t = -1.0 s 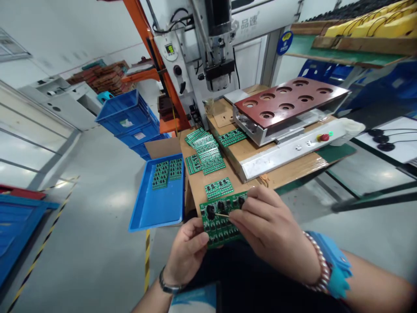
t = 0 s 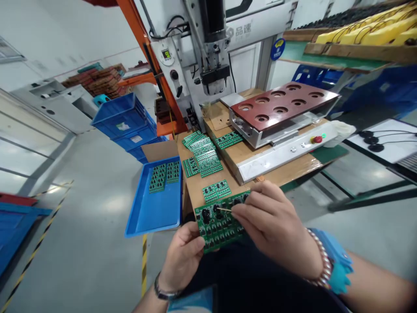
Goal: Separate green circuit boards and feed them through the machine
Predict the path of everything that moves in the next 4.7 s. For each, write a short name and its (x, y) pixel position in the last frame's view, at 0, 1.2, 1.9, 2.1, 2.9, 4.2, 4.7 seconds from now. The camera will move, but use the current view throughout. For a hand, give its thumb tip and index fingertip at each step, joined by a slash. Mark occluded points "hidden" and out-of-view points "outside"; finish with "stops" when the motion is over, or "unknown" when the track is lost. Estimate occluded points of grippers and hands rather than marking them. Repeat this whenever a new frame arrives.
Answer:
green circuit board: (226, 223) (226, 223) (232, 228) (236, 233) (238, 237) (233, 229) (231, 227)
right hand: (239, 213)/(232, 215) (240, 214)/(233, 214) (241, 209)/(237, 213) (237, 199)/(234, 207) (234, 195)/(237, 203) (240, 209)/(241, 217) (243, 213)/(240, 219)

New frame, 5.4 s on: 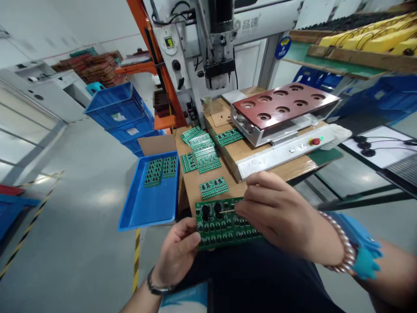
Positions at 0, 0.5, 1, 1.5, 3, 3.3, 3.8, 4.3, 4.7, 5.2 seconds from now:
green circuit board: (230, 223) (228, 221) (229, 222) (229, 222) (227, 219) (228, 220) (228, 220) (228, 221) (227, 220) (219, 215)
thin wooden stick: (228, 211) (232, 216) (232, 210) (231, 208) (230, 213) (230, 210) (231, 214) (234, 208) (234, 205) (248, 203)
left hand: (200, 235)/(201, 225) (199, 232)/(201, 223) (200, 234)/(202, 225) (200, 234)/(202, 225) (201, 231)/(203, 219) (202, 232)/(204, 220) (202, 234)/(203, 222) (201, 234)/(203, 225) (200, 232)/(201, 222) (189, 228)/(191, 221)
right hand: (242, 210)/(242, 218) (247, 215)/(242, 218) (246, 210)/(243, 216) (246, 208)/(242, 215) (244, 213)/(243, 220) (243, 210)/(240, 216) (243, 216)/(243, 221) (247, 208)/(243, 212) (246, 206)/(243, 211) (265, 207)/(258, 207)

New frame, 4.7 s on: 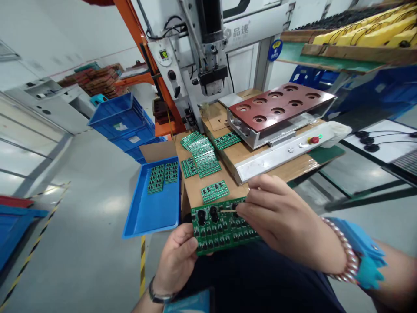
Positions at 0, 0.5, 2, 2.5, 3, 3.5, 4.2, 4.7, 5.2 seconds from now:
green circuit board: (225, 225) (217, 220) (217, 222) (218, 223) (218, 223) (219, 224) stops
thin wooden stick: (229, 211) (243, 209) (241, 212) (243, 209) (244, 210) (245, 208) stops
left hand: (197, 239)/(199, 228) (186, 235)/(190, 227) (187, 234)/(191, 229) (187, 234)/(190, 227) (188, 235)/(190, 229) (189, 235)/(191, 231) (190, 236)/(194, 224) stops
right hand: (240, 212)/(237, 216) (259, 212)/(252, 212) (257, 214)/(252, 217) (257, 211)/(252, 214) (259, 211)/(253, 213) (260, 211)/(255, 213) (259, 207)/(253, 211) stops

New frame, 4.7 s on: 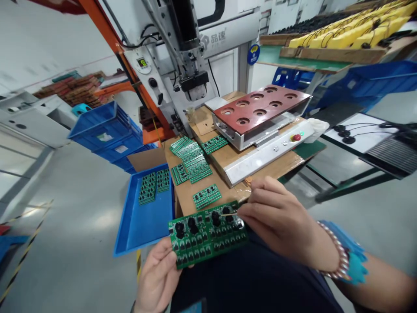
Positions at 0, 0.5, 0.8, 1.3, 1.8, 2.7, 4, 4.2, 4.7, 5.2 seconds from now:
thin wooden stick: (230, 214) (230, 212) (228, 212) (226, 216) (229, 216) (229, 219) (237, 208) (237, 206) (234, 212) (237, 207)
right hand: (244, 215)/(241, 220) (245, 213)/(239, 218) (244, 214)/(238, 218) (240, 217)/(234, 221) (244, 216)/(239, 222) (242, 218)/(239, 223) (251, 208)/(247, 212) (251, 207)/(246, 212) (249, 212)/(246, 217) (251, 208)/(246, 212)

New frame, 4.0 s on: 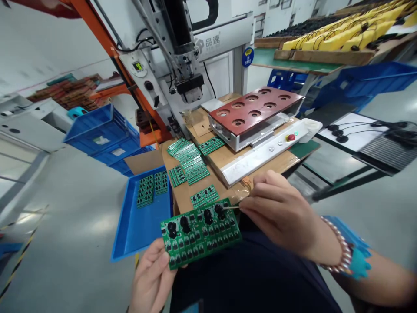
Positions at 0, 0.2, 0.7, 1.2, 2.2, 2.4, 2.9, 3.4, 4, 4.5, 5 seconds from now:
right hand: (245, 208)/(242, 211) (244, 207)/(240, 211) (243, 211)/(240, 216) (245, 207)/(241, 212) (247, 212)/(245, 217) (245, 211)/(242, 217) (242, 214)/(239, 221) (243, 211)/(238, 216) (245, 215)/(242, 220) (244, 212)/(242, 219) (244, 206)/(241, 213)

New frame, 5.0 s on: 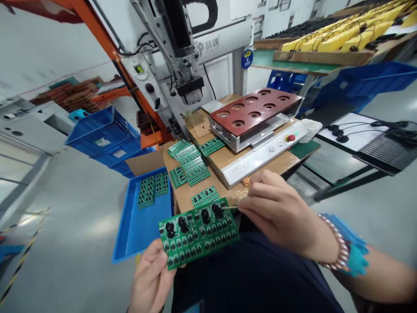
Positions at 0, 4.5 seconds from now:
green circuit board: (199, 232) (155, 187)
thin wooden stick: (231, 208) (187, 176)
left hand: (167, 249)/(168, 240) (154, 189)/(155, 189)
right hand: (244, 206)/(242, 213) (188, 174)/(191, 180)

